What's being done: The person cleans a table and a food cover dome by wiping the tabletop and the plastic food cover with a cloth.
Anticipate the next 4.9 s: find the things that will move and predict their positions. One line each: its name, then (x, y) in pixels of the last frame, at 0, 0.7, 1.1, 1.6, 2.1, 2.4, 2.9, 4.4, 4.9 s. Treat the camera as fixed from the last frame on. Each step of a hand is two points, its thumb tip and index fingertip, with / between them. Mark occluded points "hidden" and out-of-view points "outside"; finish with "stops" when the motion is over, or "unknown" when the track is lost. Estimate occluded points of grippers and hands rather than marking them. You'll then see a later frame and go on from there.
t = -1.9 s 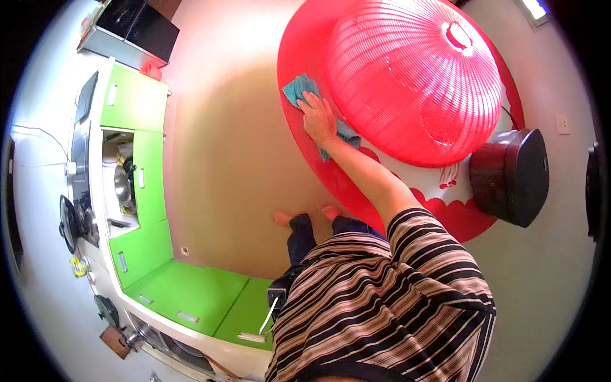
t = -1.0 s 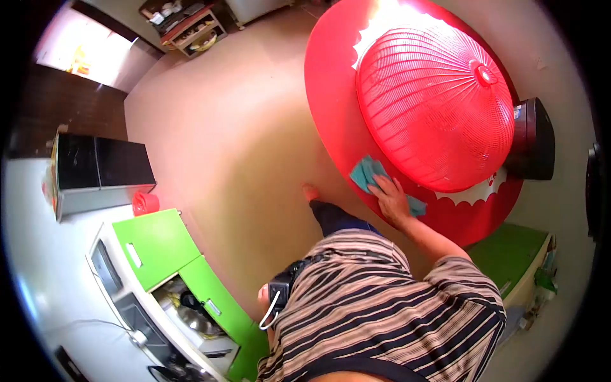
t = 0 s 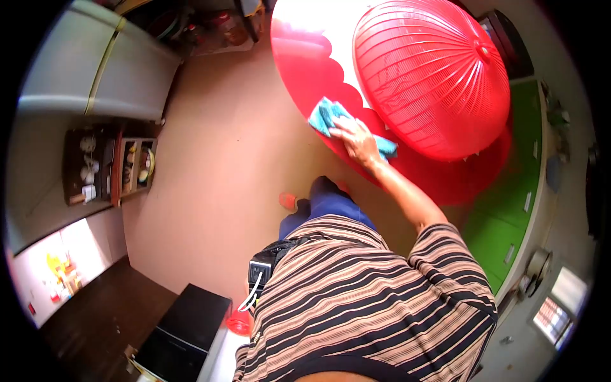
blue cleaning cloth: (344, 126) (330, 41) (325, 7) (287, 48) outside outside outside outside outside
left hand: (246, 273)/(248, 272) (201, 172)/(204, 174) (183, 138)/(186, 141) (188, 51)/(192, 53) outside outside outside outside outside
right hand: (344, 137)/(333, 130) (320, 42)/(322, 30) (317, 6)/(318, 2) (274, 56)/(274, 41) outside outside outside outside outside

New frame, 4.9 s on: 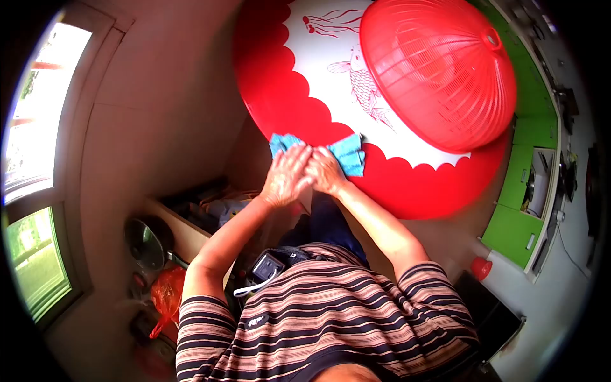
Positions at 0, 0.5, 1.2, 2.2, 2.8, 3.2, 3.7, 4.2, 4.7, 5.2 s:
blue cleaning cloth: (319, 153) (313, 125) (288, 28) (331, 147) (307, 48) (300, 56) (310, 139) (317, 164) (285, 60) (276, 42)
left hand: (313, 180)/(308, 149) (310, 141)/(304, 110) (274, 21)/(267, 14) (322, 168)/(321, 136) (298, 48)/(290, 32) (305, 69)/(292, 49) (299, 150)/(305, 137) (303, 168)/(306, 161) (273, 60)/(273, 55) (261, 44)/(260, 40)
right hand: (304, 175)/(307, 172) (297, 138)/(297, 134) (268, 34)/(263, 31) (315, 167)/(314, 159) (288, 56)/(286, 53) (310, 65)/(303, 51) (320, 151)/(313, 140) (327, 170)/(319, 164) (291, 59)/(285, 56) (279, 41)/(271, 36)

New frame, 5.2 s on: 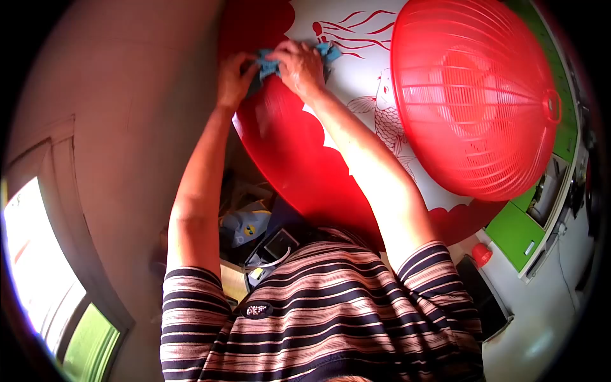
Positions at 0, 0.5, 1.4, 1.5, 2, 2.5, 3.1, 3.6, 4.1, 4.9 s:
blue cleaning cloth: (277, 64) (329, 187) (358, 100) (359, 101) (387, 207) (365, 224) (327, 171) (426, 231) (455, 232) (477, 220)
red plastic food cover dome: (474, 98) (474, 98) (474, 98) (474, 98) (474, 98) (474, 98) (474, 98) (474, 98) (474, 98) (463, 108)
left hand: (258, 67)/(255, 60) (307, 195)/(305, 188) (342, 95)/(348, 85) (342, 94)/(350, 85) (371, 203)/(382, 198) (347, 228)/(352, 225) (304, 171)/(303, 162) (416, 218)/(421, 209) (554, 155)/(574, 150) (523, 114)/(533, 113)
right hand: (281, 64)/(270, 59) (334, 193)/(326, 194) (364, 107)/(361, 99) (365, 111)/(363, 103) (391, 214)/(392, 209) (369, 227)/(367, 223) (335, 176)/(330, 168) (430, 234)/(432, 233) (446, 239)/(459, 230) (480, 224)/(483, 218)

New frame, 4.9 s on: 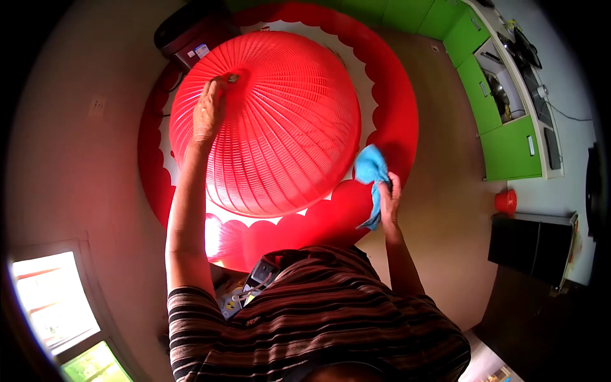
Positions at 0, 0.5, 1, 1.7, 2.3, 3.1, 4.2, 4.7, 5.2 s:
blue cleaning cloth: (375, 181) (294, 102) (248, 76) (261, 71) (213, 66) (246, 76) (280, 72) (283, 70) (284, 137)
left hand: (222, 96)/(224, 86) (219, 99)/(220, 92) (237, 94)/(191, 74) (234, 103)/(210, 77) (237, 95)/(214, 76) (231, 100)/(200, 75) (237, 96)/(217, 73) (237, 94)/(221, 74) (238, 94)/(229, 77)
right hand: (380, 181)/(384, 174) (291, 97)/(287, 88) (224, 66)/(223, 62) (244, 59)/(248, 51) (202, 67)/(200, 65) (233, 75)/(234, 72) (269, 58)/(279, 55) (267, 62)/(277, 56) (284, 145)/(288, 137)

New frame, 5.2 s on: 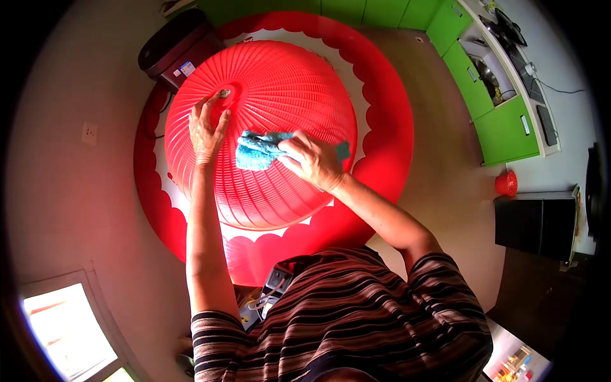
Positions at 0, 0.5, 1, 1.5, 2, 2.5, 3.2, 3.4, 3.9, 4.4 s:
blue cleaning cloth: (282, 149) (292, 65) (308, 62) (316, 72) (246, 96) (235, 113) (223, 153) (217, 162) (183, 128) (203, 170)
red plastic food cover dome: (261, 134) (252, 129) (253, 126) (250, 133) (241, 144) (226, 156) (233, 153) (232, 151) (231, 148) (240, 151)
left hand: (230, 110)/(219, 93) (229, 113)/(218, 95) (230, 111)/(218, 97) (227, 117)/(217, 94) (201, 118)/(188, 95) (171, 123)/(168, 103) (249, 166)/(242, 143) (230, 171)/(221, 156) (186, 116)/(183, 105) (227, 165)/(215, 156)
right hand: (282, 157)/(285, 148) (281, 48)/(287, 44) (292, 47)/(296, 44) (305, 55)/(309, 52) (226, 103)/(230, 95) (206, 129)/(201, 121) (209, 113)/(204, 103) (212, 113)/(204, 104) (211, 118)/(209, 98) (213, 114)/(207, 92)

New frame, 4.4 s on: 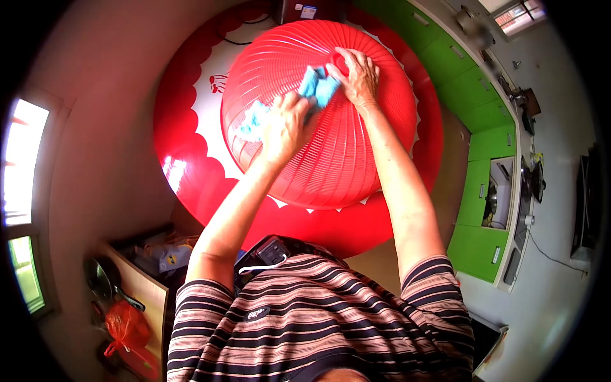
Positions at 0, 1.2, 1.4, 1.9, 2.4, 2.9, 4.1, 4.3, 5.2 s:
blue cleaning cloth: (289, 103) (249, 43) (253, 69) (284, 158) (242, 86) (222, 99) (228, 143) (233, 160) (251, 117)
red plastic food cover dome: (319, 114) (307, 104) (309, 110) (303, 116) (298, 113) (299, 115) stops
left hand: (314, 117)/(312, 102) (253, 46)/(247, 40) (270, 72)/(262, 68) (302, 174)/(312, 165) (253, 74)/(244, 65) (229, 103)/(224, 95) (228, 135)/(227, 129) (237, 156)/(234, 151) (266, 129)/(265, 114)
right hand: (327, 69)/(338, 49) (329, 70)/(336, 51) (329, 68)/(336, 51) (331, 68)/(335, 50) (334, 68)/(337, 52) (334, 67)/(339, 51) (340, 67)/(342, 53) (343, 71)/(345, 56) (342, 72)/(344, 56)

